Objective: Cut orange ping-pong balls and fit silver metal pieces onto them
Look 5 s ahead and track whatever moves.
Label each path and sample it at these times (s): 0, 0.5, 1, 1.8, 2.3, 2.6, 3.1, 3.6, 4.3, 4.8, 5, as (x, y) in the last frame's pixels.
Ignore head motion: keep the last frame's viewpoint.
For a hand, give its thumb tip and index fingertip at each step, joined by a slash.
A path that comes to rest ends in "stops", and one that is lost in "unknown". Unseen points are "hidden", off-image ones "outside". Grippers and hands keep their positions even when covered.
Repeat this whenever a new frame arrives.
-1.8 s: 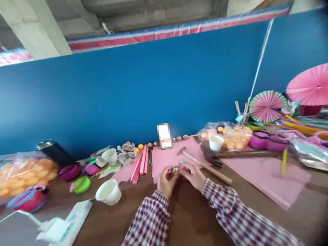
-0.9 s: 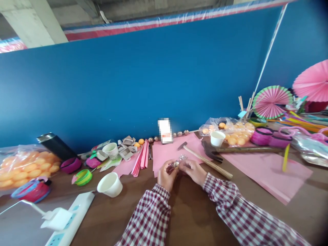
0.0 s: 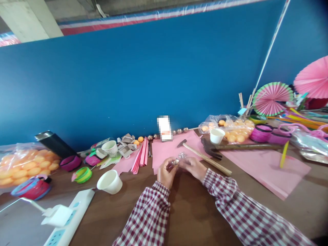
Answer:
right hand: (178, 163)/(179, 167) (182, 159)/(182, 159) (181, 161)/(179, 162) (182, 160)/(180, 162) (182, 161)/(181, 163) (180, 161)/(180, 163) (179, 162)/(179, 165) stops

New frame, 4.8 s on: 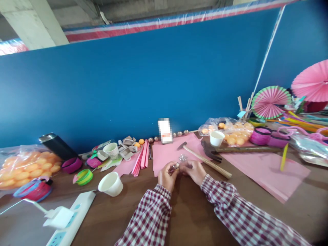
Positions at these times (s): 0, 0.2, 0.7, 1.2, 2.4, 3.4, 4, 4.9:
orange ping-pong ball with silver metal pieces: (176, 167) (176, 167) (176, 165) (175, 165) (172, 169) (168, 171) (161, 164) (162, 165)
small hammer with light wooden handle: (203, 160) (203, 160) (203, 160) (203, 160) (203, 160) (203, 161) (191, 174) (190, 182)
left hand: (180, 170)/(177, 163) (180, 170)/(177, 163) (181, 170)/(177, 162) (177, 165)/(174, 161) (170, 165)/(171, 161) (163, 168)/(166, 163) (161, 164)/(158, 160) (159, 164)/(158, 162)
right hand: (180, 167)/(180, 168) (180, 168)/(181, 169) (180, 165)/(181, 166) (180, 165)/(180, 165) (201, 165)/(197, 164) (210, 166)/(209, 163) (206, 194)/(202, 184) (201, 208)/(203, 213)

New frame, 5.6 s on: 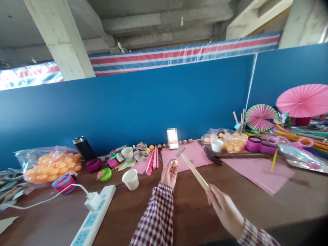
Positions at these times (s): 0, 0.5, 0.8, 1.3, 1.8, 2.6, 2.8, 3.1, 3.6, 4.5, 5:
small hammer with light wooden handle: (197, 175) (196, 178) (197, 179) (199, 176) (198, 180) (201, 178) (201, 179) (201, 178) (199, 182) stops
right hand: (208, 192)/(211, 200) (208, 192)/(211, 202) (209, 194)/(212, 204) (211, 194)/(214, 205) (210, 196)/(212, 205) (213, 195)/(217, 205) (213, 197)/(216, 207) stops

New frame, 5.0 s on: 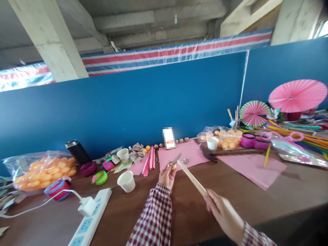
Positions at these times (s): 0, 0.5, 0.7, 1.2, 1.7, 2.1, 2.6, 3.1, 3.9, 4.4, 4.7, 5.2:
orange ping-pong ball with silver metal pieces: (173, 165) (173, 165) (172, 166) (172, 166) (172, 167) (171, 167) (178, 159) (178, 163) stops
small hammer with light wooden handle: (194, 180) (195, 181) (200, 171) (205, 162) stops
left hand: (171, 164)/(170, 161) (169, 164)/(171, 163) (168, 163)/(170, 163) (168, 164)/(170, 164) (169, 164)/(170, 164) (168, 165)/(171, 164) (175, 157)/(176, 157) (174, 160)/(177, 160) (172, 159)/(175, 158) stops
right hand: (207, 197)/(210, 207) (207, 196)/(210, 206) (208, 184)/(205, 188) (210, 166)/(206, 161) (202, 163)/(199, 160) (191, 158)/(186, 158) (189, 159)/(187, 160) (190, 158)/(188, 159) (189, 162)/(187, 162) (191, 162)/(189, 162) (191, 159)/(190, 161) (191, 163)/(190, 164)

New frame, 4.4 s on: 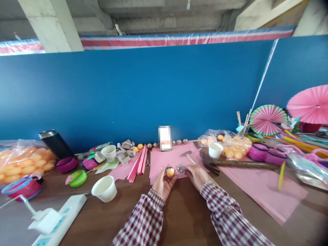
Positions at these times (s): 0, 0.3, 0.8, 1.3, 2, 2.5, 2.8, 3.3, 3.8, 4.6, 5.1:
left hand: (164, 166)/(169, 165) (164, 167)/(169, 165) (163, 166)/(170, 165) (167, 169)/(170, 164) (169, 169)/(170, 164) (170, 170)/(170, 164) stops
right hand: (188, 171)/(184, 172) (187, 169)/(186, 170) (187, 172)/(186, 173) (188, 166)/(187, 168) (178, 170)/(177, 170) (176, 172)/(175, 173) (176, 171)/(175, 174) (176, 171)/(175, 175) (176, 172)/(176, 175) (176, 173)/(176, 174) (177, 173)/(174, 167)

